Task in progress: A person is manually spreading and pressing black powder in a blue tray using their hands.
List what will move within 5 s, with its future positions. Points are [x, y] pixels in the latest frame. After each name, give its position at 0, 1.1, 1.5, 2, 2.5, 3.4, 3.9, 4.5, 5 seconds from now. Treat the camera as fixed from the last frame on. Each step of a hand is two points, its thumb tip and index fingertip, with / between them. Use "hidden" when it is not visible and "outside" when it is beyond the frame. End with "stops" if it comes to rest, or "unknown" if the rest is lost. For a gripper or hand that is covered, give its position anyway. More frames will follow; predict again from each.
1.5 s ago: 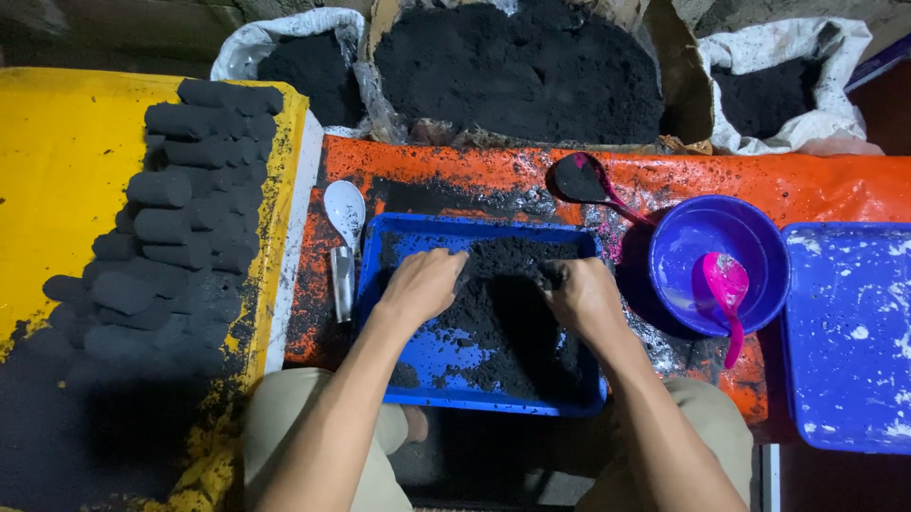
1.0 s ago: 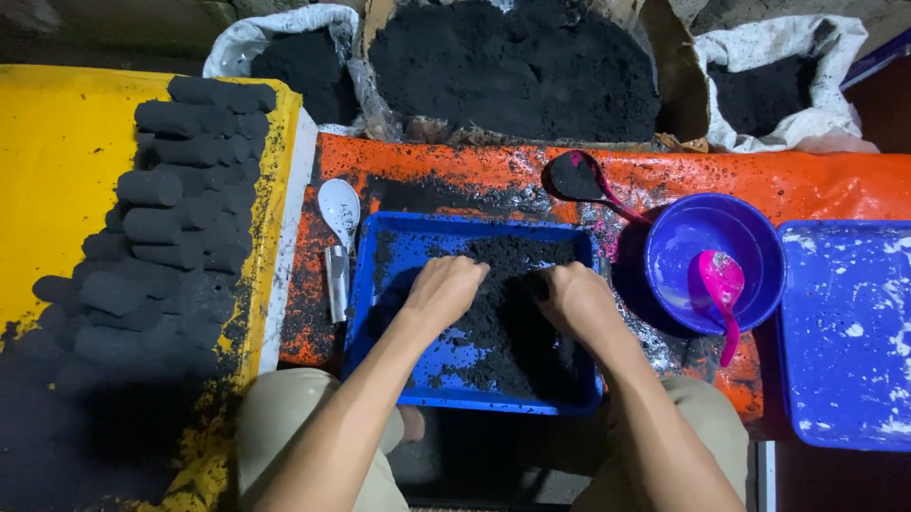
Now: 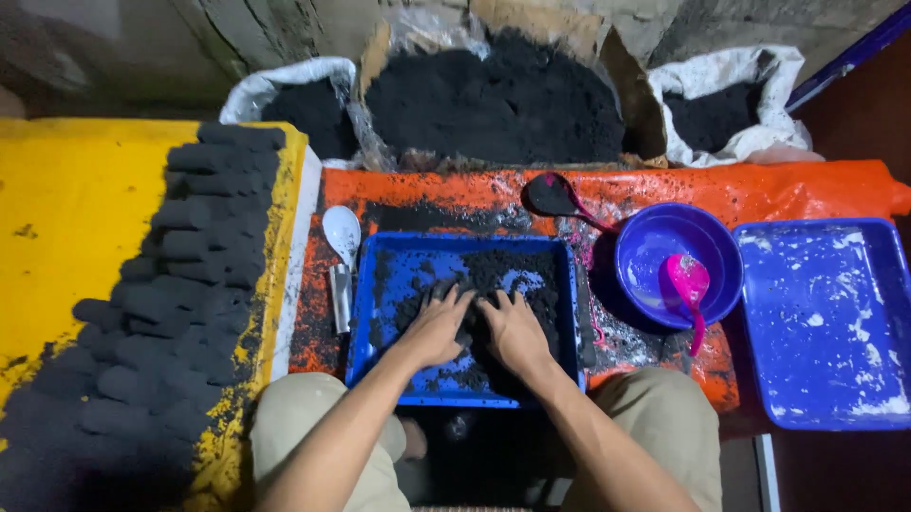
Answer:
left hand: [464, 341]/[472, 290] [468, 361]/[470, 306] [462, 342]/[471, 298] [455, 309]/[464, 280] [454, 304]/[466, 270] [449, 302]/[459, 274] [444, 294]/[460, 267] [430, 287]/[441, 270] [418, 288]/[425, 266]
right hand: [495, 341]/[484, 305] [501, 361]/[501, 321] [503, 336]/[504, 302] [516, 318]/[511, 270] [520, 298]/[516, 264] [508, 277]/[507, 259] [516, 276]/[513, 244] [459, 331]/[477, 270] [481, 312]/[483, 281]

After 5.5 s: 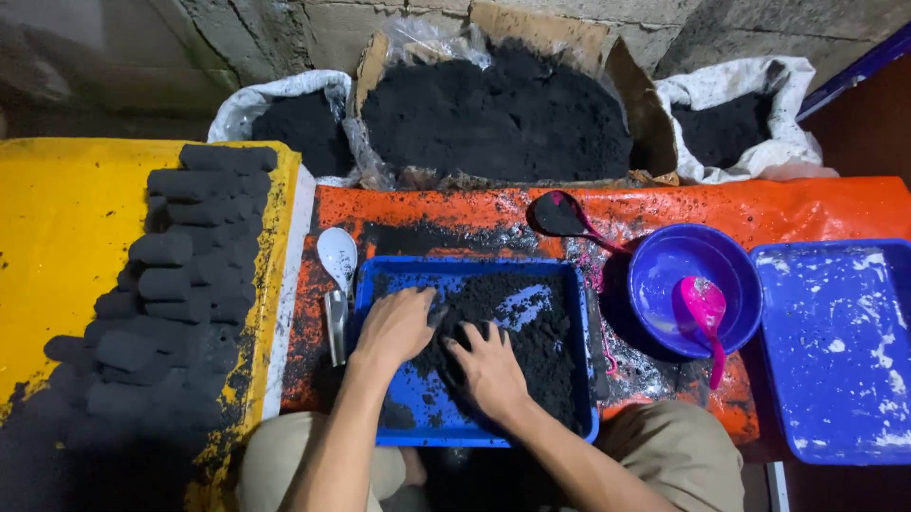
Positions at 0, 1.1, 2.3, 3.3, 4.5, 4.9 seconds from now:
damp black powder mixture: [477, 341] [486, 346] [490, 346] [498, 345] [501, 364] [495, 360]
left hand: [425, 322]/[432, 287] [423, 327]/[426, 298] [431, 333]/[430, 296] [480, 348]/[482, 313] [460, 367]/[461, 331] [443, 345]/[447, 304]
right hand: [470, 366]/[450, 337] [522, 313]/[518, 296] [520, 294]/[519, 297] [502, 353]/[515, 299] [527, 355]/[520, 330] [537, 342]/[545, 304]

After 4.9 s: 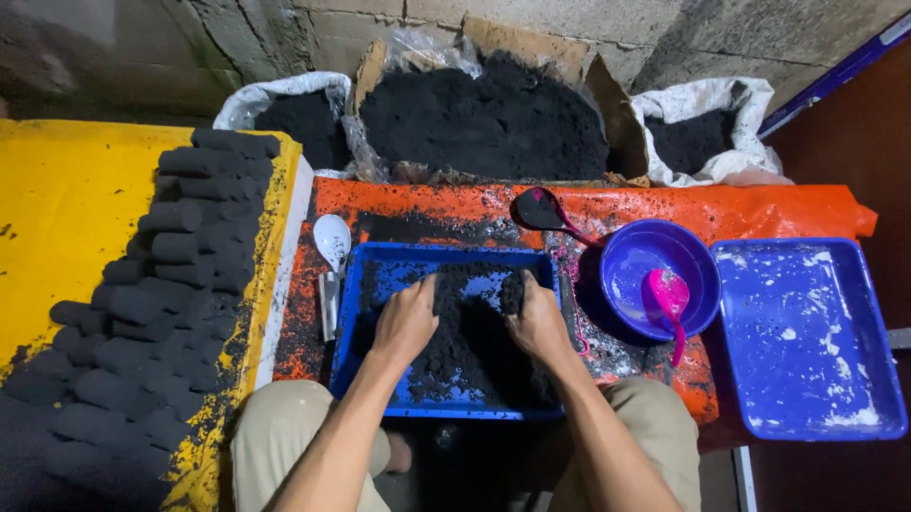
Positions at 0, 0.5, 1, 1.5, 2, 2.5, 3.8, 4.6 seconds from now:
damp black powder mixture: [475, 330] [474, 329] [472, 328] [472, 327] [472, 326] [452, 323] [458, 336] [449, 338]
left hand: [428, 315]/[433, 279] [432, 312]/[431, 263] [441, 297]/[439, 294] [435, 308]/[434, 274] [423, 303]/[430, 277] [414, 313]/[430, 288] [447, 333]/[422, 295] [438, 318]/[441, 311]
right hand: [514, 314]/[522, 281] [513, 301]/[512, 277] [501, 304]/[503, 274] [505, 296]/[508, 295] [517, 301]/[507, 283] [444, 338]/[468, 274] [482, 323]/[512, 298] [451, 371]/[453, 333]

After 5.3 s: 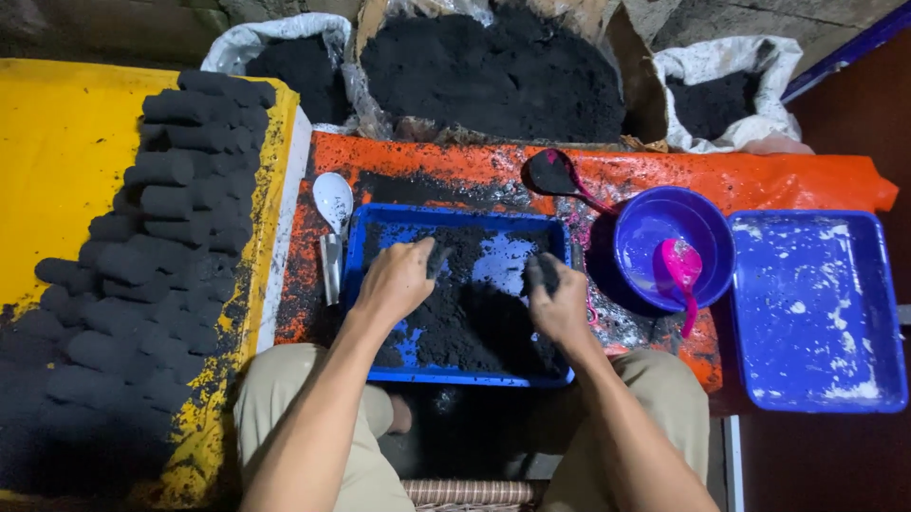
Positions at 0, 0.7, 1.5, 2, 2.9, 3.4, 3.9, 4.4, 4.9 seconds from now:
damp black powder mixture: [470, 310] [473, 304] [476, 300] [475, 302] [468, 299] [464, 296] [444, 297] [443, 305] [497, 296]
left hand: [418, 271]/[430, 249] [428, 275]/[446, 240] [436, 284]/[445, 238] [433, 267]/[443, 248] [422, 269]/[436, 238] [430, 273]/[430, 236] [425, 259]/[427, 238] [411, 306]/[399, 264] [507, 372]/[502, 306]
right hand: [528, 267]/[527, 264] [503, 288]/[503, 263] [515, 281]/[513, 253] [516, 261]/[517, 276] [506, 295]/[500, 285] [496, 285]/[489, 256] [435, 335]/[440, 253] [460, 319]/[447, 291] [522, 273]/[534, 242]

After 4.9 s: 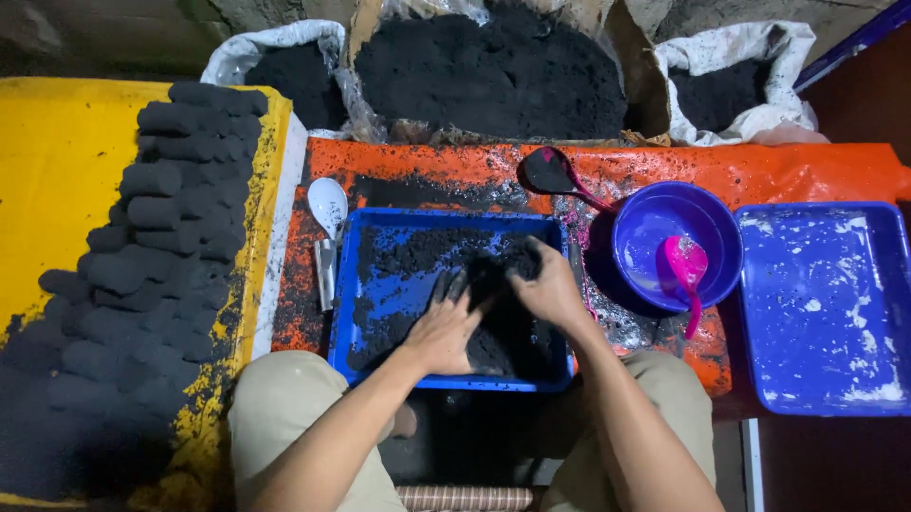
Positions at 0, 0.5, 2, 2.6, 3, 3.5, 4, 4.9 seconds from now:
damp black powder mixture: [487, 299] [484, 303] [436, 301] [448, 307] [453, 308] [455, 303] [466, 304] [464, 305]
left hand: [496, 376]/[492, 308] [470, 310]/[478, 289] [406, 264]/[410, 250] [410, 356]/[412, 267] [457, 339]/[447, 266] [435, 299]/[435, 273] [462, 318]/[446, 249] [464, 304]/[462, 275]
right hand: [511, 275]/[524, 242] [513, 269]/[526, 238] [417, 334]/[429, 256] [486, 332]/[498, 266] [465, 356]/[470, 267] [467, 321]/[469, 299] [510, 311]/[518, 273] [467, 343]/[472, 282]

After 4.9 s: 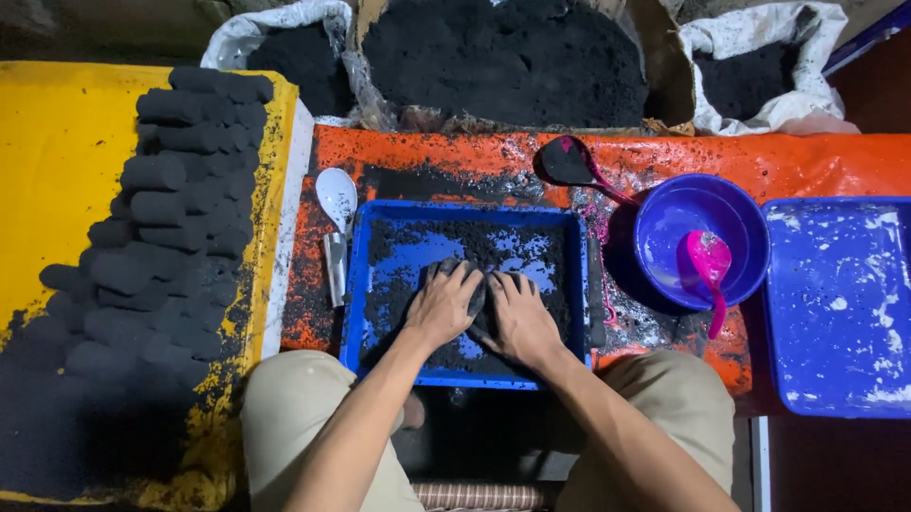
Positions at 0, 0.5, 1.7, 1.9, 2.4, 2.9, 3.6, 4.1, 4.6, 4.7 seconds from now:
left hand: [481, 302]/[479, 271] [463, 290]/[465, 247] [472, 293]/[467, 263] [476, 296]/[469, 270] [476, 293]/[466, 270] [476, 299]/[468, 274] [470, 294]/[472, 269] [479, 287]/[463, 268] [484, 293]/[477, 277] [482, 292]/[479, 275]
right hand: [482, 340]/[488, 277] [476, 332]/[487, 267] [477, 320]/[480, 285] [480, 320]/[482, 293] [476, 312]/[482, 291] [486, 306]/[495, 290] [488, 305]/[496, 279] [496, 298]/[506, 267] [493, 297]/[493, 264] [492, 299]/[492, 272]

